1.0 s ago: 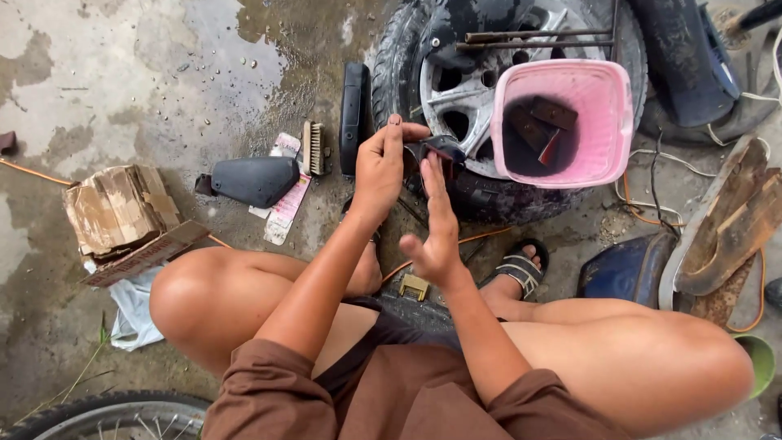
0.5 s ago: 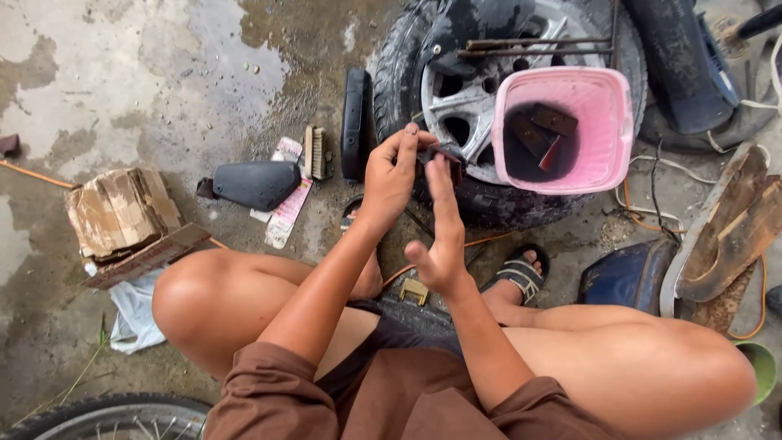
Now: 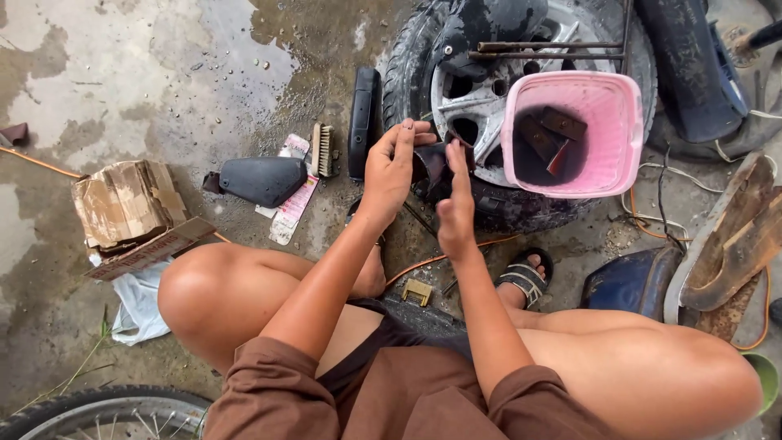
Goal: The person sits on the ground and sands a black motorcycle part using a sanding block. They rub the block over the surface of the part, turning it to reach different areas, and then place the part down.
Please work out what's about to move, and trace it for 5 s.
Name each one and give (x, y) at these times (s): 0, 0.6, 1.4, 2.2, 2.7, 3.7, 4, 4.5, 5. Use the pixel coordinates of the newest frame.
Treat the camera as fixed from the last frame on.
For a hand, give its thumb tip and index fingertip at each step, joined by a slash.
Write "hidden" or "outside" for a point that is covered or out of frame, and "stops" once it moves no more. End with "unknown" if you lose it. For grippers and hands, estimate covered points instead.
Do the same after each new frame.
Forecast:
dark red sanding block: (466, 159) (470, 156) (447, 159) (461, 160) (466, 158) (464, 161) (456, 162) stops
left hand: (407, 122)/(429, 126) (419, 126)/(436, 129) (420, 128)/(436, 123) (424, 130)/(444, 127) (420, 129)/(441, 128) (424, 127)/(443, 125) (418, 126)/(436, 126) (416, 126)/(434, 125) (409, 124)/(428, 124)
right hand: (445, 209)/(449, 147) (473, 184)/(459, 145) (441, 248)/(436, 167) (463, 229)/(450, 155) (463, 198)/(457, 146) (457, 230)/(452, 156) (433, 236)/(441, 163) (447, 200)/(455, 154) (443, 198)/(448, 146)

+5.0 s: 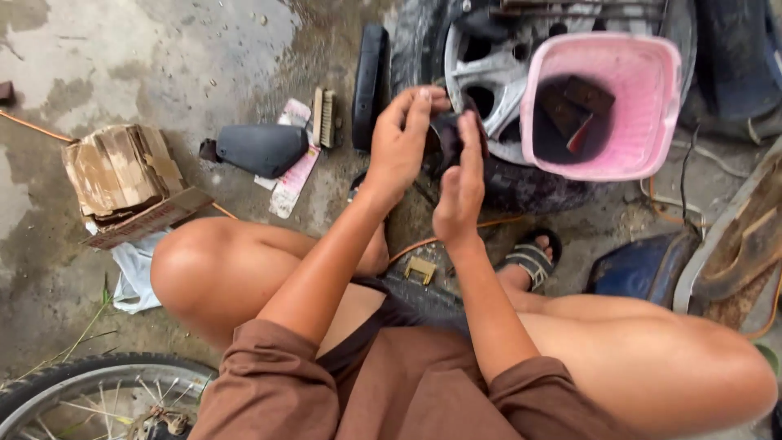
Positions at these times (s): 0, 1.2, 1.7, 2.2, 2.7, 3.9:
black motorcycle mirror housing: (447, 134) (446, 134) (437, 131) (444, 137) (451, 133) (513, 142)
dark red sanding block: (478, 132) (480, 132) (469, 136) (474, 134) (482, 137) (584, 156)
left hand: (423, 92)/(444, 93) (426, 91)/(442, 95) (403, 87)/(442, 98) (435, 95)/(445, 110) (459, 98)/(457, 108) (553, 123)/(540, 133)
right hand: (458, 178)/(465, 118) (459, 184)/(465, 121) (433, 211)/(458, 134) (427, 215)/(461, 132) (443, 233)/(465, 134) (522, 287)/(562, 150)

